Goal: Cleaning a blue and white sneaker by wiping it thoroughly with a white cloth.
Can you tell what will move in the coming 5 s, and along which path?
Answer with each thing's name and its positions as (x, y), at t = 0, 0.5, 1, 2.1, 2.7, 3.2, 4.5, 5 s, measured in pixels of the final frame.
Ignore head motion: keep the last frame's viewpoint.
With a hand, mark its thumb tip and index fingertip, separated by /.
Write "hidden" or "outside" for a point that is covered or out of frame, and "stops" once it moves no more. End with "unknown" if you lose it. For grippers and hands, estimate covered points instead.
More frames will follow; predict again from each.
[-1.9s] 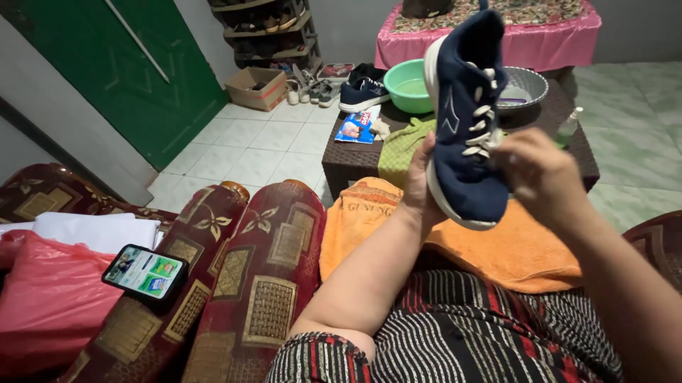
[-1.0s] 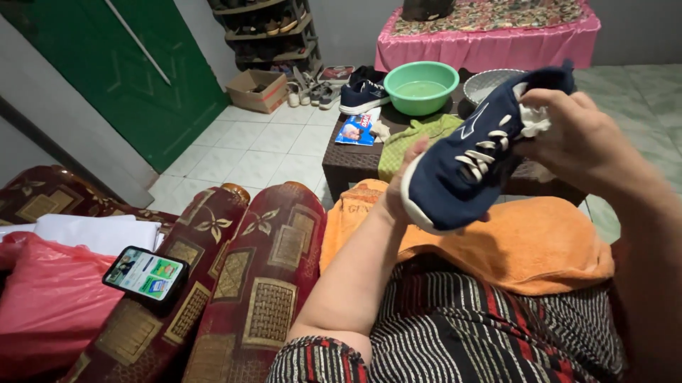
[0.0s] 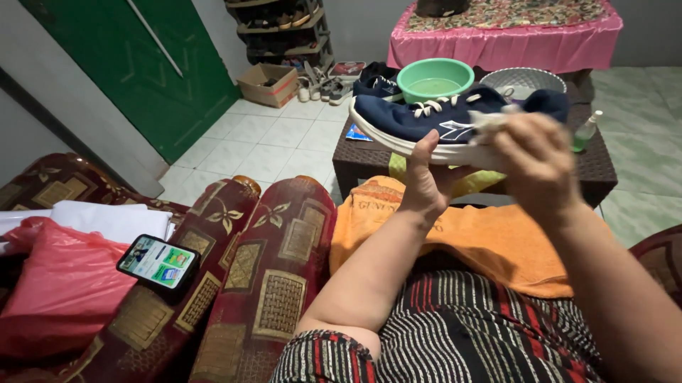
navy blue and white sneaker: (453, 126) (448, 125) (452, 128) (442, 118) (433, 119) (442, 122) (507, 128) (502, 159)
small white wiping cloth: (490, 123) (567, 113) (477, 145) (482, 116) (460, 146) (502, 108) (612, 76) (578, 62)
left hand: (435, 134)/(447, 123) (417, 136)/(429, 131) (427, 137)/(439, 133) (446, 134)/(442, 132) (437, 139)/(417, 143) (428, 135)/(424, 127) (436, 154)/(484, 164) (456, 169)/(474, 158)
right hand: (503, 135)/(495, 131) (571, 134)/(561, 134) (485, 164)/(475, 163) (494, 149)/(481, 149) (482, 161)/(463, 165) (508, 130)/(497, 134) (588, 116)/(591, 115) (556, 93)/(545, 97)

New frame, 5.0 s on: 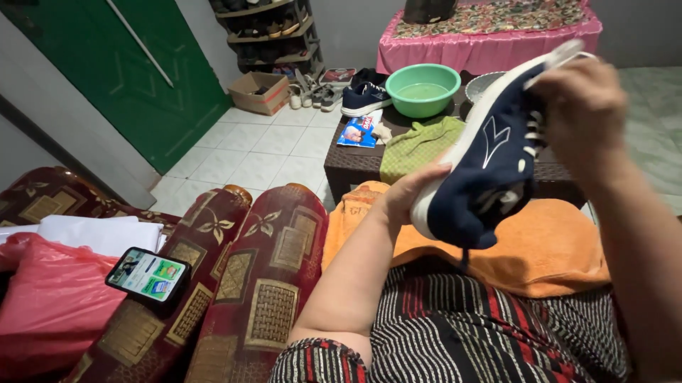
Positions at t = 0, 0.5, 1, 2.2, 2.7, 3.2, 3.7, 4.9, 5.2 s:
navy blue and white sneaker: (493, 154) (478, 157) (477, 166) (475, 147) (483, 167) (477, 143) (473, 148) (470, 130) (455, 122)
small white wiping cloth: (565, 55) (484, 123) (451, 131) (533, 73) (540, 59) (527, 70) (459, 118) (449, 166) (492, 139)
left hand: (448, 166)/(465, 155) (443, 153)/(465, 162) (459, 156)/(466, 146) (435, 159)/(451, 145) (445, 168)/(462, 147) (434, 158)/(454, 146) (438, 165)/(459, 152) (443, 154)/(459, 145) (436, 141)/(426, 122)
right hand: (544, 87)/(533, 91) (500, 147)/(479, 148) (474, 135)/(462, 142) (527, 108)/(518, 101) (536, 75)/(523, 67) (533, 94)/(523, 91) (476, 122)/(467, 127) (480, 164)/(461, 160) (486, 154)/(482, 158)

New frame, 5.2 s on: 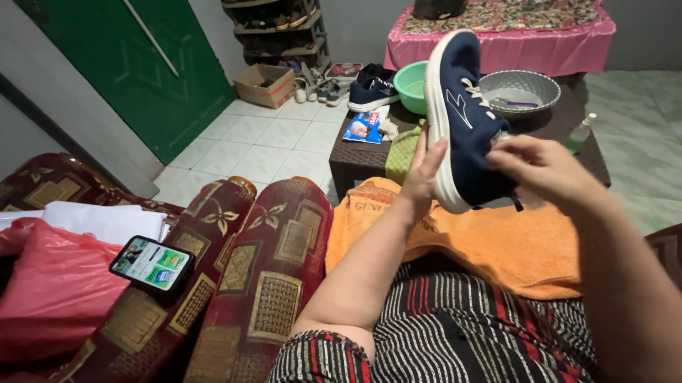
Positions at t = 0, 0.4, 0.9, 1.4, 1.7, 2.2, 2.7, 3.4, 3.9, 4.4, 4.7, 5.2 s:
navy blue and white sneaker: (464, 122) (470, 112) (434, 127) (417, 121) (424, 124) (445, 118) (459, 125) (482, 133) (489, 158) (501, 180) (507, 201) (509, 187)
small white wiping cloth: (501, 140) (488, 129) (471, 115) (454, 136) (481, 125) (513, 143) (496, 134) (522, 109) (547, 103) (553, 136) (582, 110) (595, 89)
left hand: (444, 140)/(434, 121) (459, 153)/(442, 123) (472, 158)/(440, 146) (456, 143)/(420, 140) (447, 135)/(437, 135) (428, 129)/(440, 116) (431, 145)/(452, 135) (431, 165)/(448, 162) (440, 178)/(460, 176) (459, 188)/(482, 160) (471, 202)/(494, 173) (464, 192)/(488, 163)
right hand: (495, 155)/(490, 159) (479, 180)/(474, 167) (482, 138)/(475, 133) (466, 153)/(453, 148) (496, 146)/(487, 139) (512, 157)/(508, 153) (501, 161)/(491, 148) (525, 138)/(519, 141) (563, 114)/(544, 120) (571, 142)/(556, 143) (584, 118)/(575, 126) (606, 111)/(597, 104)

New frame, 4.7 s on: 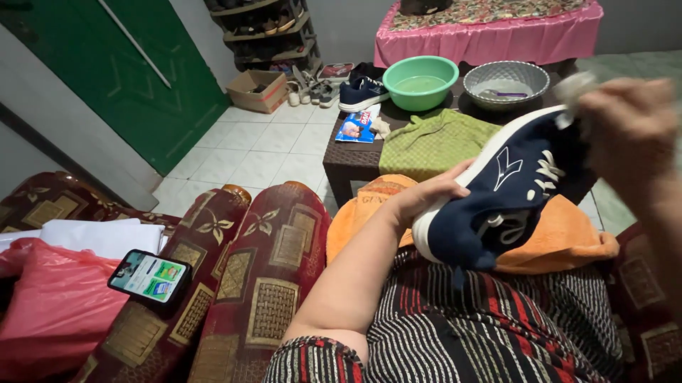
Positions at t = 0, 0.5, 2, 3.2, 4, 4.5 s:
navy blue and white sneaker: (503, 189) (504, 175) (469, 137) (465, 143) (447, 131) (443, 110)
small white wiping cloth: (573, 91) (585, 70) (495, 134) (477, 86) (458, 63) (477, 24)
left hand: (467, 193)/(489, 162) (459, 183)/(482, 152) (438, 158)/(459, 156) (442, 148)/(450, 124) (430, 133)/(430, 116) (413, 112)/(421, 108)
right hand: (576, 100)/(567, 109) (598, 92)/(588, 85) (503, 162)/(493, 150) (490, 103)/(480, 95) (468, 74)/(457, 68) (485, 37)/(480, 27)

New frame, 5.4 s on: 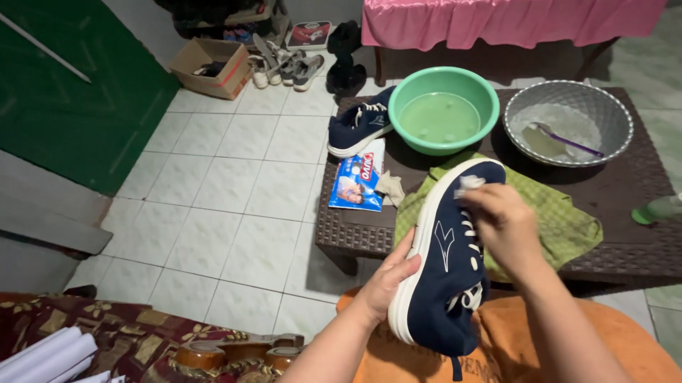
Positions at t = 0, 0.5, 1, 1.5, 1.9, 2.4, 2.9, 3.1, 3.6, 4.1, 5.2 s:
navy blue and white sneaker: (445, 255) (454, 271) (445, 257) (453, 265) (444, 243) (436, 243) (418, 229) (431, 242) (438, 243) (418, 228) (390, 230)
small white wiping cloth: (469, 187) (458, 192) (432, 207) (495, 157) (519, 180) (500, 191) (459, 224) (461, 194) (482, 165) (457, 175) (423, 241)
left hand: (418, 257)/(417, 230) (424, 262)/(426, 236) (418, 256)/(428, 222) (421, 262)/(437, 233) (407, 247)/(421, 228) (397, 241)/(430, 238) (395, 244)/(434, 243) (394, 242)/(435, 244) (402, 241)/(437, 240) (375, 230)/(412, 223) (364, 229)/(393, 219)
right hand: (473, 209)/(461, 201) (488, 209)/(471, 195) (460, 224)/(441, 221) (516, 180)/(497, 173) (528, 214)/(517, 200) (516, 221)/(506, 203) (484, 253)/(469, 238) (486, 227)/(466, 208) (504, 206)/(486, 179) (476, 222)/(463, 203) (433, 271)/(425, 250)

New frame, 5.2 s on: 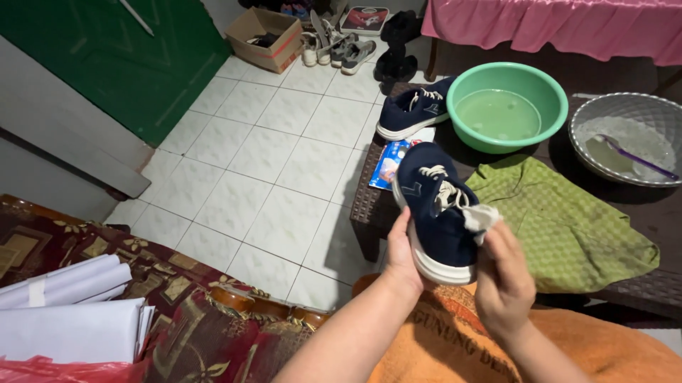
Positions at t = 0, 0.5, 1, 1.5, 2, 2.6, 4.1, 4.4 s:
navy blue and white sneaker: (437, 211) (426, 209) (451, 198) (482, 237) (487, 265) (520, 281) (505, 267) (504, 267)
small white wiping cloth: (480, 220) (471, 229) (475, 218) (459, 225) (500, 188) (582, 181) (516, 208) (546, 201)
left hand: (410, 205)/(440, 201) (397, 203)/(423, 196) (429, 212)/(418, 190) (479, 243)/(468, 204) (479, 257)/(477, 221) (487, 266)/(492, 241) (479, 245)/(480, 232) (477, 241)/(479, 234)
right hand: (483, 251)/(481, 229) (486, 251)/(477, 234) (471, 260)/(458, 239) (489, 228)/(471, 222) (515, 236)/(487, 217) (612, 201)/(605, 184) (527, 226)/(516, 218) (539, 225)/(537, 209)

